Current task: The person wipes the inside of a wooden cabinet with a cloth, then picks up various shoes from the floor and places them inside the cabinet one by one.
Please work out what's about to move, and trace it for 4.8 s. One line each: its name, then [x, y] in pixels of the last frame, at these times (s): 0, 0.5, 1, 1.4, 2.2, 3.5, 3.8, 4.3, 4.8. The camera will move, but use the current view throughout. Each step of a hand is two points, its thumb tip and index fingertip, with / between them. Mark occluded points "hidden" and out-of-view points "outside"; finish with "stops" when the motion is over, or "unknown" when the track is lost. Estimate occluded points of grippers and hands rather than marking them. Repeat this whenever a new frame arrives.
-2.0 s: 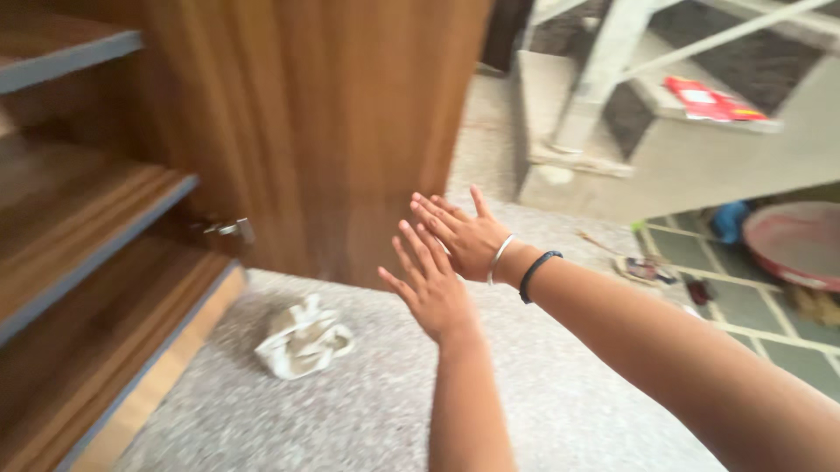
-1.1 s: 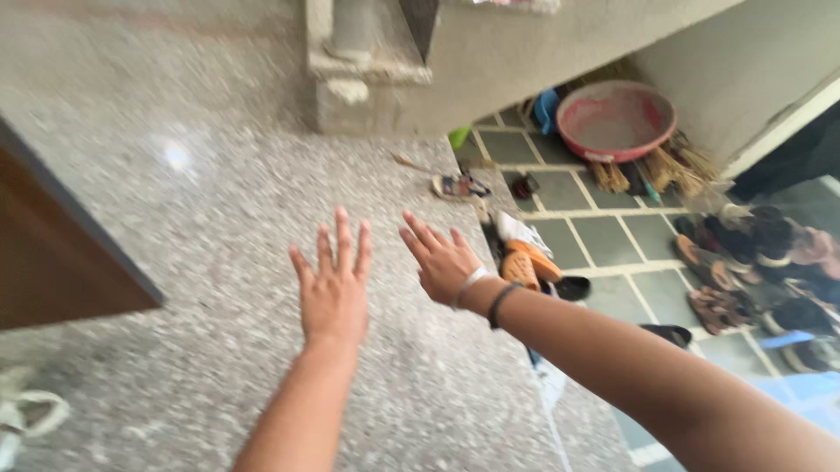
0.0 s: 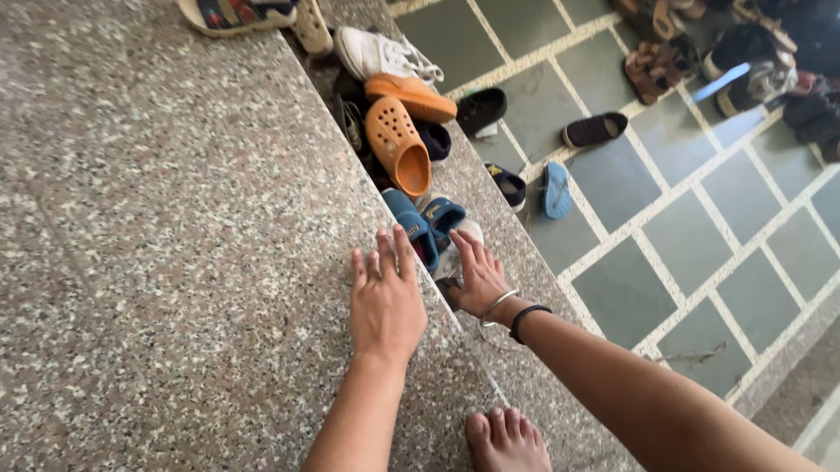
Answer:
white lace-up sneaker: [458, 252] [473, 254] [369, 199] [315, 210] [337, 213] [323, 187] stops
white lace-up sneaker: [383, 58] [383, 58] [383, 58] [383, 58] [345, 44] [298, 46] [223, 190] [208, 235] outside
left hand: [403, 281]/[392, 225] [406, 274]/[392, 226] [359, 229]/[314, 201] [301, 219]/[248, 201] [333, 205]/[308, 158] [318, 186]/[280, 141] [210, 225]/[204, 213] [230, 265]/[217, 264] outside
right hand: [451, 289]/[455, 231] [498, 247]/[495, 220] [404, 197]/[395, 163] [349, 162]/[332, 140] [383, 76]/[386, 55] [317, 41]/[330, 25] [249, 191]/[255, 175] [259, 242]/[268, 219] [16, 328]/[30, 296]

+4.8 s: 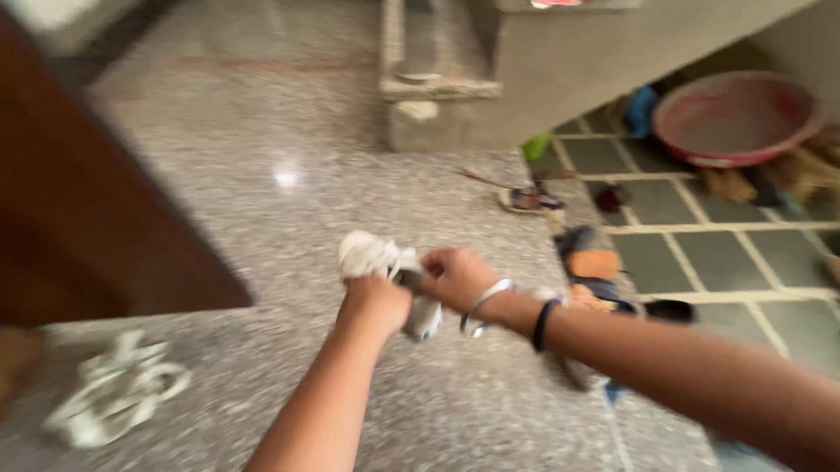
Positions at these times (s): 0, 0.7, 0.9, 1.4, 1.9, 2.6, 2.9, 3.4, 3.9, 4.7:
white lace-up sneaker: [390, 279] [210, 396] [147, 432] outside outside outside outside outside hidden hidden
left hand: [397, 289]/[366, 284] [206, 420]/[196, 404] [145, 457]/[124, 445] outside outside outside outside outside outside outside
right hand: [418, 283]/[420, 277] [261, 400]/[262, 378] [202, 434]/[204, 407] outside outside outside outside outside outside outside

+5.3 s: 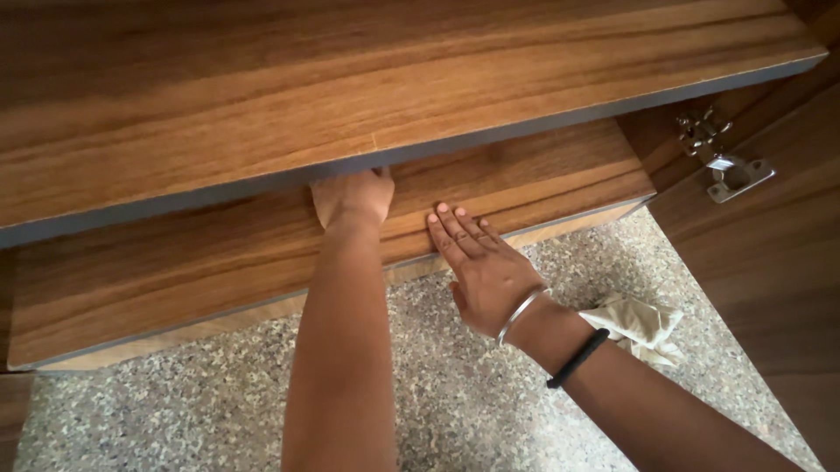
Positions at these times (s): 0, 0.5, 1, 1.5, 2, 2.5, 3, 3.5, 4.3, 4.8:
left hand: [382, 159]/[353, 151] [394, 212]/[354, 176] [382, 318]/[378, 215] [273, 443]/[268, 321] [464, 426]/[351, 383] unknown
right hand: [461, 284]/[438, 217] [463, 295]/[432, 224] [474, 356]/[429, 274] outside/[344, 397] unknown

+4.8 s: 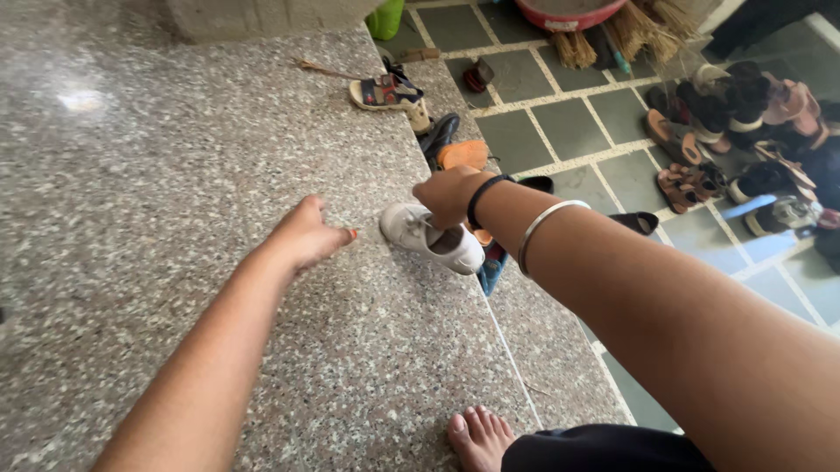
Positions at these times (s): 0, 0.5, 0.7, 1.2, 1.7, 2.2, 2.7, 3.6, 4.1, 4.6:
white lace-up sneaker: [430, 239] [271, 300] [190, 367] outside hidden hidden hidden hidden hidden hidden
left hand: [355, 239]/[320, 203] [278, 277]/[261, 283] [206, 327]/[201, 342] outside outside unknown
right hand: [438, 229]/[434, 207] [275, 263]/[275, 242] [198, 303]/[205, 284] outside outside outside unknown

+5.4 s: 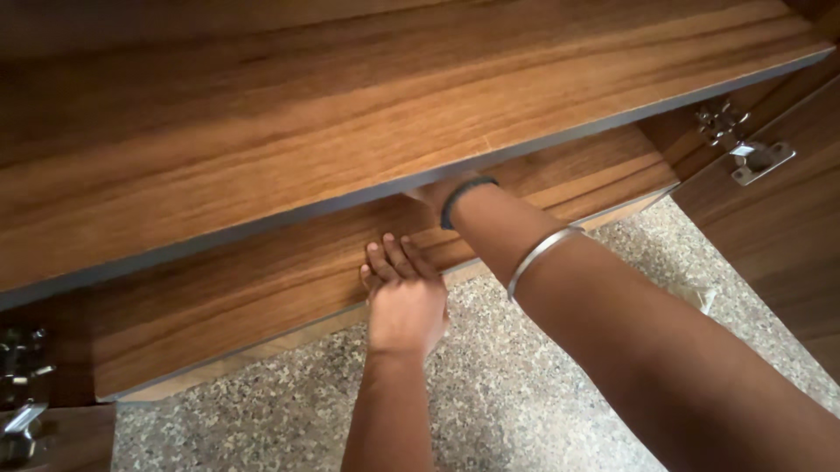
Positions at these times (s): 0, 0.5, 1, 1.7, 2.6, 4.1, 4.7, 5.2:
left hand: [428, 293]/[402, 237] [425, 292]/[399, 237] [449, 314]/[402, 238] [455, 306]/[451, 223] outside outside outside outside
right hand: [389, 163]/[389, 149] [399, 159]/[401, 142] [420, 215]/[407, 175] [564, 361]/[521, 313] outside outside outside outside

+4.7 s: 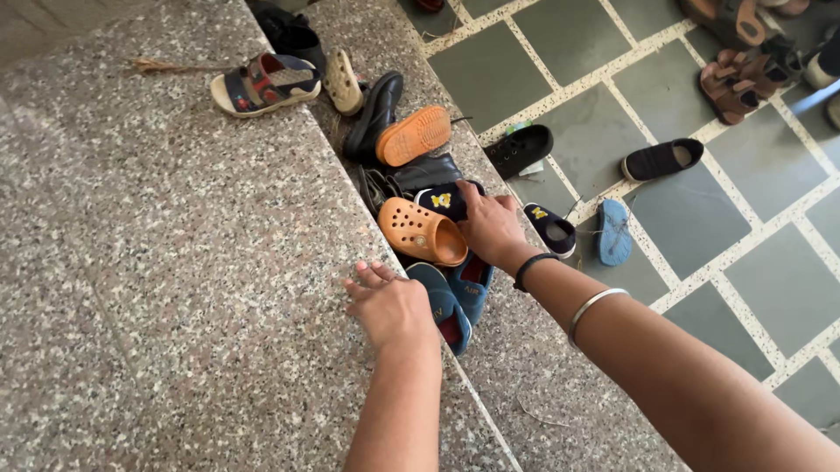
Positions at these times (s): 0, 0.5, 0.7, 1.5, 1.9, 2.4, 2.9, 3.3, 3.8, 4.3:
navy slip-on shoe with yellow emblem: [446, 199] [420, 216] [348, 242] [348, 273] [348, 273] [348, 273] [329, 276] [347, 263] [165, 291] outside
navy slip-on shoe with yellow emblem: [550, 229] [550, 229] [550, 229] [568, 223] [583, 222] [441, 286] [339, 364] [317, 369] outside outside
left hand: [401, 303]/[375, 264] [406, 313]/[377, 259] [417, 320]/[384, 268] [403, 296]/[389, 270] [409, 293]/[394, 268] [397, 361]/[387, 333] [318, 415]/[312, 389] [317, 425]/[302, 393] outside outside
right hand: [465, 224]/[463, 185] [437, 233]/[445, 198] [395, 257]/[375, 230] [583, 261]/[573, 248] [584, 234]/[590, 228] [490, 308]/[509, 301] [382, 353]/[352, 348] [375, 359]/[356, 352] outside outside

